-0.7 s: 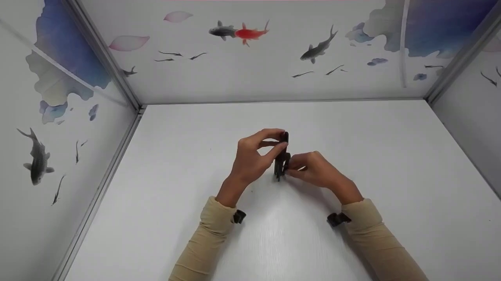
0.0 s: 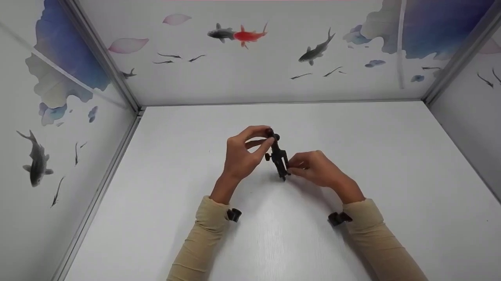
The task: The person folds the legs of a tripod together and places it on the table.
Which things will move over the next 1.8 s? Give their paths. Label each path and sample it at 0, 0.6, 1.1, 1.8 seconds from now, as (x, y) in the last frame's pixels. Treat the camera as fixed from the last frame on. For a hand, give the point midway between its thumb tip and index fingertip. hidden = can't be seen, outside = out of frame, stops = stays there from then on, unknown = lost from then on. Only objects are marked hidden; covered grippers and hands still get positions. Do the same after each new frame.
small black tripod: (277, 155) (275, 155) (277, 157) (276, 165)
left hand: (275, 136) (262, 137) (258, 146) (255, 162)
right hand: (291, 171) (298, 166) (302, 164) (302, 165)

